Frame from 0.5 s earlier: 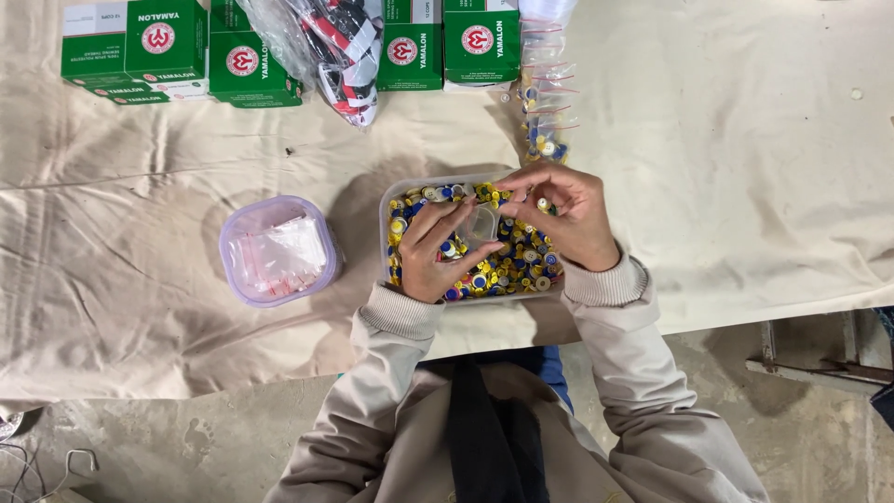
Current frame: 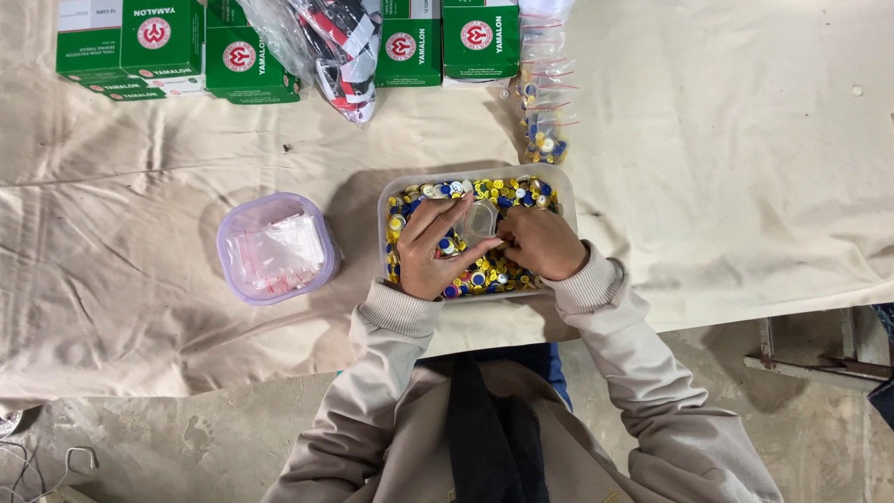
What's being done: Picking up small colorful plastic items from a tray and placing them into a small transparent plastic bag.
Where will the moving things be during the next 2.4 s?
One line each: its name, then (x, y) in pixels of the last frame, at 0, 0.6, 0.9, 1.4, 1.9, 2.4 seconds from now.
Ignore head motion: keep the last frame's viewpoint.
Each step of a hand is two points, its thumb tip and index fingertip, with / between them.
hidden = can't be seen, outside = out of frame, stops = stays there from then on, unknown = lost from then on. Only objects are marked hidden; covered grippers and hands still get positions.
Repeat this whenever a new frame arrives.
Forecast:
small white round plastic piece: hidden (511, 211) (485, 212) hidden hidden hidden
right hand: (506, 248)/(502, 235) (509, 220)/(508, 202) (488, 209)/(486, 201) (500, 197)/(498, 183) (517, 228)/(515, 226) (514, 216)/(508, 202)

